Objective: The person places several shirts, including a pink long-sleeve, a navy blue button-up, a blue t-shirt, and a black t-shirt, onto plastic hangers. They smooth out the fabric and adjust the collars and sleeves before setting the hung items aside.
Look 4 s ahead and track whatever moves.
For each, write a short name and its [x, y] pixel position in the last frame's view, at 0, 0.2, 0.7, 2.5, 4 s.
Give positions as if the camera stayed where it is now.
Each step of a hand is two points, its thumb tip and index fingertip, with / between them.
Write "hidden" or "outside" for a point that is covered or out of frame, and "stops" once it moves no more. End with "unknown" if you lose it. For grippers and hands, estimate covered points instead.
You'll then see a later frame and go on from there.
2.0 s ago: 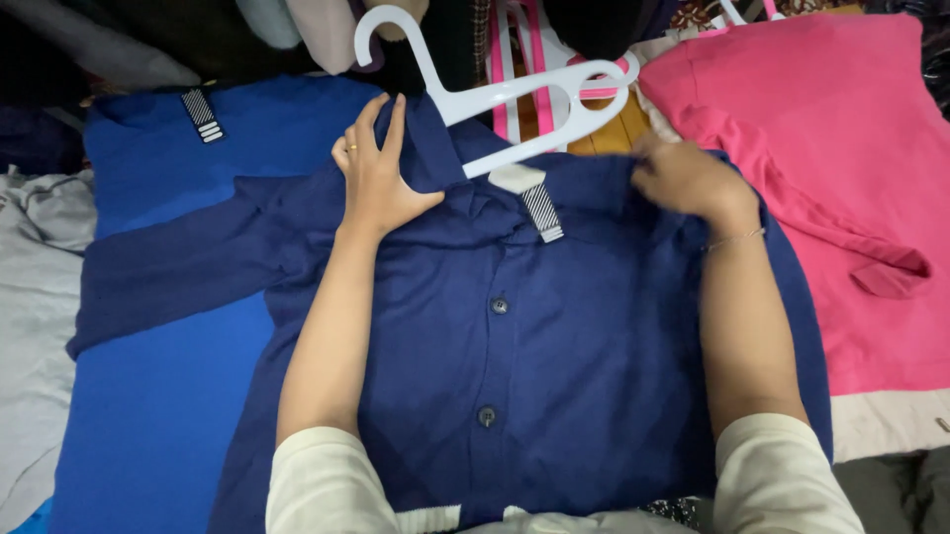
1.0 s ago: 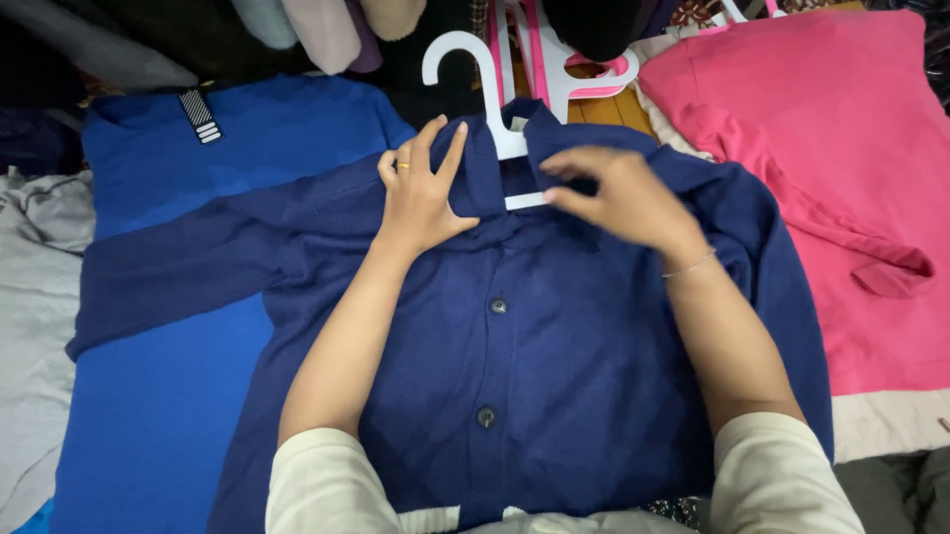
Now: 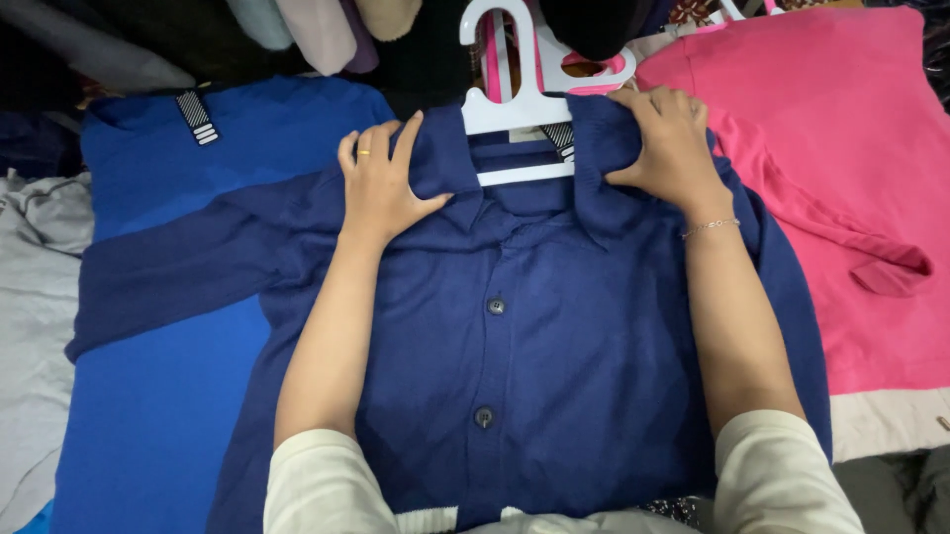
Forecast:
navy blue button-up cardigan: [512, 326] [512, 326] [509, 327] [824, 335] [813, 262]
white plastic hanger: [517, 125] [509, 121] [507, 103] [878, 56] [817, 2]
left hand: [451, 197]/[415, 116] [447, 198]/[408, 119] [447, 187]/[401, 121] [790, 169]/[762, 79] [741, 76]/[748, 18]
right hand: [610, 185]/[613, 96] [596, 178]/[616, 81] [664, 208]/[655, 145] outside [904, 120]/[948, 94]

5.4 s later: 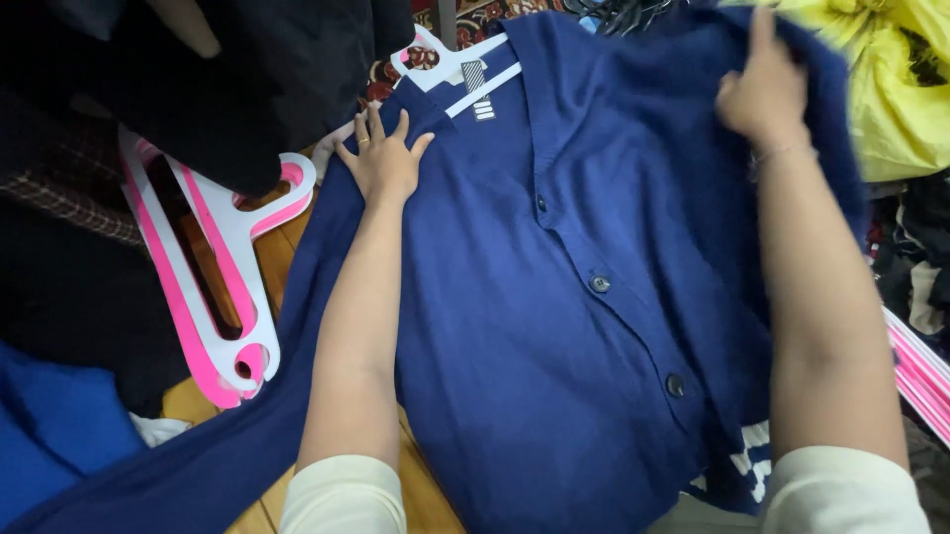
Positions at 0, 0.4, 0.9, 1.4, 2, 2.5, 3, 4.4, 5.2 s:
navy blue button-up cardigan: [572, 282] [561, 291] [545, 307] [546, 342] [553, 358] [562, 386] [528, 284] [564, 376] [558, 380]
left hand: [430, 132]/[404, 111] [428, 139]/[408, 111] [528, 307]/[548, 301] outside/[568, 531] outside outside/[608, 519] [622, 430]/[633, 372] [209, 425]/[200, 418] outside
right hand: [732, 80]/[750, 27] [641, 202]/[649, 177] [765, 305]/[765, 289] [798, 393]/[803, 394] [822, 358]/[821, 353] [746, 442]/[735, 406] [794, 290]/[804, 275] [470, 428]/[457, 403] [411, 393]/[406, 355]

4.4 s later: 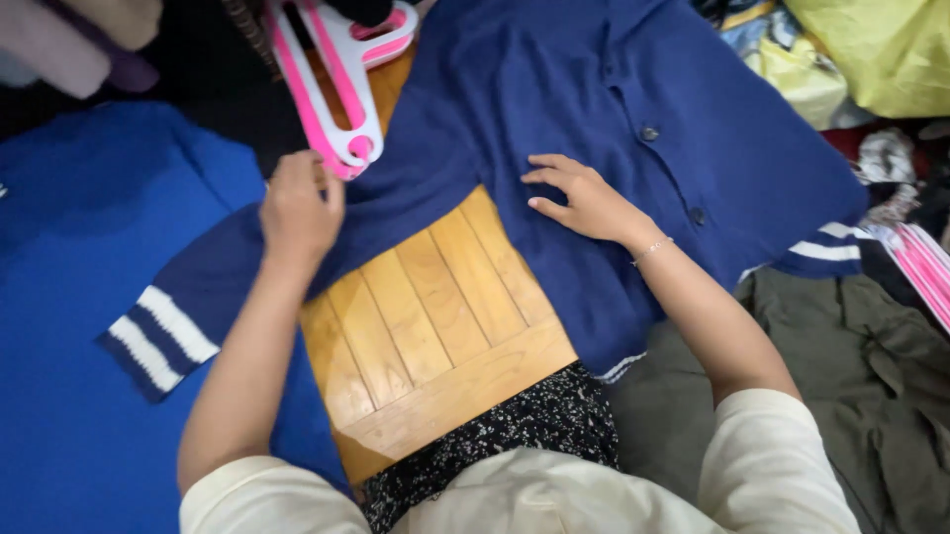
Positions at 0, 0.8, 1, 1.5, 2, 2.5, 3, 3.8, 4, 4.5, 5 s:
navy blue button-up cardigan: [616, 156] [609, 161] [623, 160] [636, 160] [649, 158] [628, 160] [625, 161] [635, 157] [636, 154] [651, 139] [657, 132]
white plastic hanger: [344, 59] [344, 59] [344, 59] [344, 59] [404, 26] [386, 40] [363, 43] stops
left hand: [328, 174]/[323, 165] [370, 248]/[363, 226] [535, 161]/[523, 123] [614, 170]/[622, 144] [527, 103]/[533, 73] [446, 114]/[458, 100] [461, 154]/[435, 115] [517, 85]/[523, 78] [502, 61]/[506, 62] [483, 22]/outside [500, 25]/outside
right hand: [531, 200]/[522, 181] [482, 184]/[479, 160] [555, 129]/[547, 117] [736, 142]/[717, 126] [635, 231]/[649, 179] [813, 181]/[813, 171] outside/[875, 188] [711, 146]/[715, 150] [586, 126]/[588, 114] [540, 146]/[536, 118] [539, 145]/[535, 115]

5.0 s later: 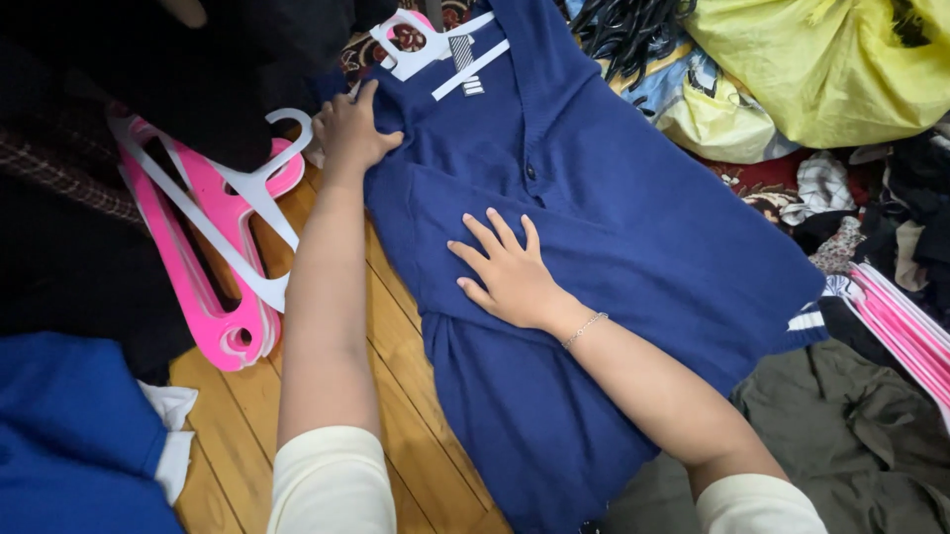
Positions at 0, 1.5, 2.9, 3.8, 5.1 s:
navy blue button-up cardigan: [586, 267] [585, 307] [456, 307] stops
royal blue t-shirt: [67, 452] [67, 452] [67, 452] [194, 477] [195, 470]
white plastic hanger: [237, 190] [237, 190] [173, 251] [143, 235] [143, 235]
left hand: [402, 133]/[372, 81] [431, 271]/[438, 251] [68, 443]/[79, 422] outside outside
right hand: [461, 282]/[451, 246] [462, 253]/[458, 229] [188, 382]/[155, 354] [135, 430]/[152, 435] [114, 470]/[118, 463]

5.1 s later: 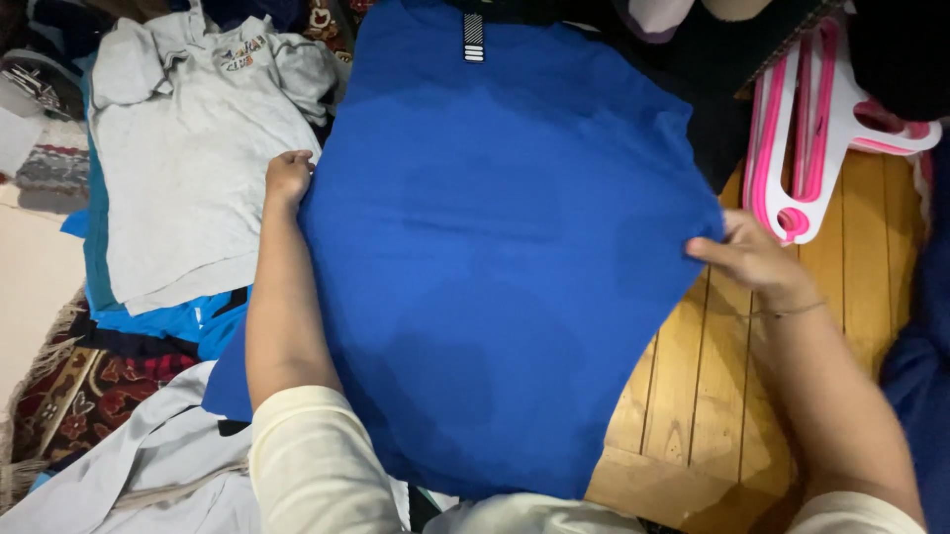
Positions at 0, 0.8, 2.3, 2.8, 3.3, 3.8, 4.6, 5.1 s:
royal blue t-shirt: [490, 260] [520, 250] [606, 349] [608, 351] [604, 334] [609, 338] stops
white plastic hanger: [828, 122] [828, 122] [828, 122] [828, 122] [867, 135] [826, 168] [881, 183] [867, 212]
left hand: [304, 151]/[313, 157] [329, 130]/[331, 106] [417, 281]/[414, 289] [610, 249]/[616, 229] [607, 248]/[588, 253] [574, 217]/[576, 203] [555, 222]/[557, 180] [557, 222]/[560, 179]
right hand: [682, 245]/[674, 242] [841, 169]/[838, 171] [887, 439]/[891, 421] [808, 214]/[817, 207] [847, 224]/[840, 230] [827, 216]/[873, 199] [888, 245]/[914, 228] outside

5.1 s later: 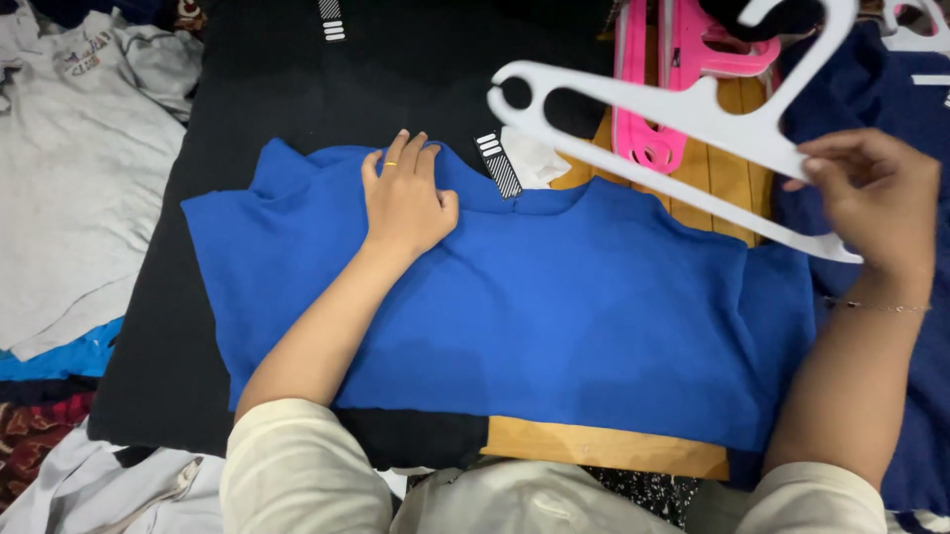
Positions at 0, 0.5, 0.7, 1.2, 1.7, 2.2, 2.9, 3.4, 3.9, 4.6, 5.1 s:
white plastic hanger: [720, 136] [625, 182] [589, 188] [513, 191] [478, 176] [474, 166] [460, 152] [483, 200] [479, 206] [529, 193] [535, 142]
left hand: [439, 191]/[434, 146] [448, 191]/[439, 140] [456, 194]/[447, 138] [467, 199]/[465, 139] [436, 176]/[454, 124] [421, 194]/[430, 134] [407, 186]/[404, 125] [426, 194]/[423, 163] [422, 182]/[421, 168] [428, 213]/[425, 156] [430, 220]/[424, 130]
right hand: [809, 157]/[805, 150] [701, 186]/[698, 180] [658, 194]/[654, 187] [557, 230]/[549, 173] [518, 185]/[506, 155] [518, 173]/[515, 166] [557, 228]/[580, 213] [588, 208]/[605, 193] [549, 204]/[540, 196] [591, 207]/[598, 189] [603, 156]/[613, 136]

